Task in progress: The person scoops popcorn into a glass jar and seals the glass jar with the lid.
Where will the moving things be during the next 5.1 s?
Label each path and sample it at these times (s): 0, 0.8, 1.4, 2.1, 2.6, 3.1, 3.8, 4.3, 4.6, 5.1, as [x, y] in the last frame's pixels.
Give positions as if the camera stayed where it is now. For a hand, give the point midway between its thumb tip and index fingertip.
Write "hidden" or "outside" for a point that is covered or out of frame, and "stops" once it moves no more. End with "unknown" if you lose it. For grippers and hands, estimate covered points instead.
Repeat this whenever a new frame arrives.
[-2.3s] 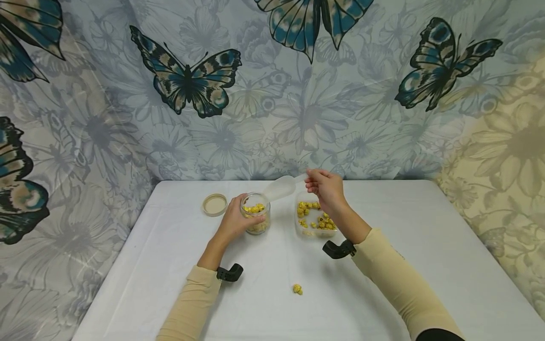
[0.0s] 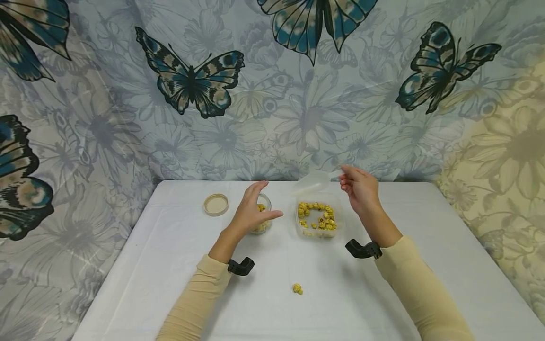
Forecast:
translucent plastic scoop: [316, 181] [329, 188] [332, 197] [336, 203] [335, 208] [332, 216] [324, 219] stops
left hand: [282, 197] [301, 206] [310, 214] stops
right hand: [350, 166] [361, 171] [362, 177] [353, 179] [348, 187] [357, 199] [353, 207] stops

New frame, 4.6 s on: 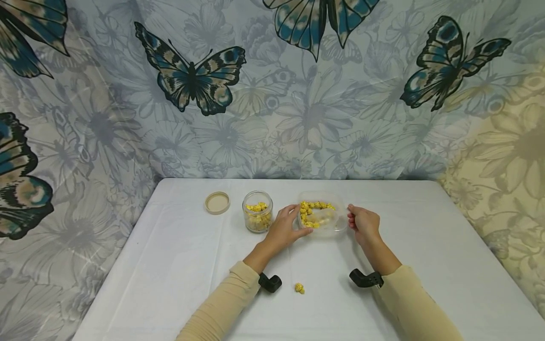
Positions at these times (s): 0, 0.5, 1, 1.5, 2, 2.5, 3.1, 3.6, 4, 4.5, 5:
translucent plastic scoop: [327, 217] [327, 215] [327, 213] [329, 213] [329, 212] [330, 212] [330, 211] [328, 205] [326, 200] [321, 190] [308, 184]
scoopful of yellow popcorn: hidden hidden hidden hidden hidden hidden [309, 209] [309, 208] [309, 205] [304, 196] [291, 189]
right hand: [356, 206] [358, 207] [360, 207] [363, 206] [364, 204] [364, 204] [365, 201] [365, 196] [364, 190] [357, 179] [343, 173]

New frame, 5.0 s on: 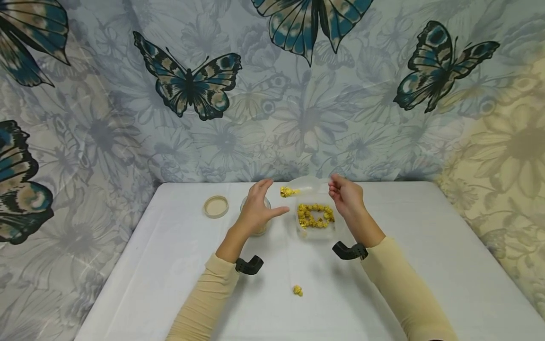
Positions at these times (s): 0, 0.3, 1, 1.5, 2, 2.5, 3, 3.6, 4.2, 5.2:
translucent plastic scoop: [305, 186] [299, 185] [290, 189] [286, 192] [284, 189] [282, 189] [285, 189] [284, 191] [287, 191] [310, 195]
scoopful of yellow popcorn: [288, 191] [283, 191] [273, 195] [270, 199] [268, 201] [254, 208] stops
left hand: [287, 194] [280, 193] [266, 197] [261, 205] stops
right hand: [339, 175] [334, 174] [324, 179] [319, 181] [316, 175] [313, 172] [316, 173] [316, 174] [319, 177] [346, 187]

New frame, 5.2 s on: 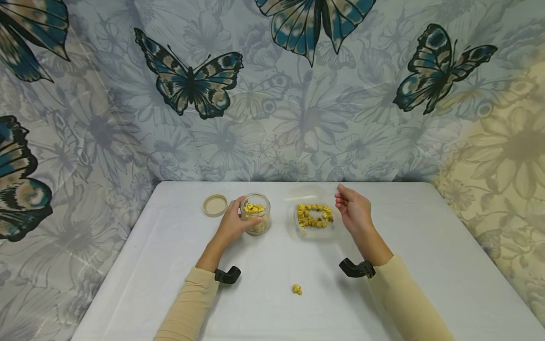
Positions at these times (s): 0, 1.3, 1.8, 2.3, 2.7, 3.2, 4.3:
translucent plastic scoop: [310, 194] [321, 214] stops
right hand: [346, 186] [358, 207] [356, 210] [356, 209] [359, 209] [368, 198] [312, 194]

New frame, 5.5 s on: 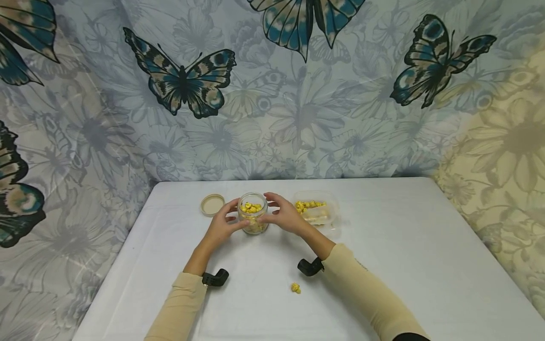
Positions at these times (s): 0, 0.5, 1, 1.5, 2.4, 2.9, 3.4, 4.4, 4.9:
left hand: [252, 210] [252, 210] [251, 210] [243, 207] [219, 202] [217, 205] [217, 206] [221, 201] [228, 201]

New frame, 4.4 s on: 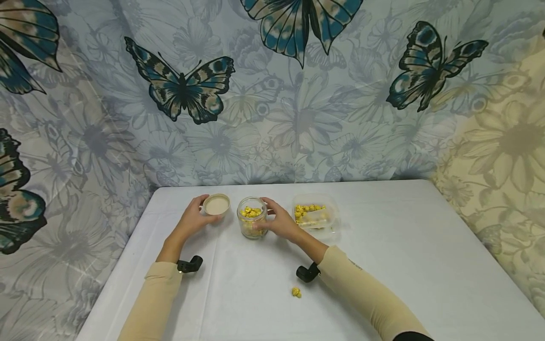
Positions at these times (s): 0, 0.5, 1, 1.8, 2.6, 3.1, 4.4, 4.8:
round beige jar lid: [216, 205] [222, 205] [223, 202] [249, 200] [252, 204] stops
left hand: [220, 205] [228, 205] [231, 201] [262, 200] [266, 205] [267, 204] [258, 209] [260, 207]

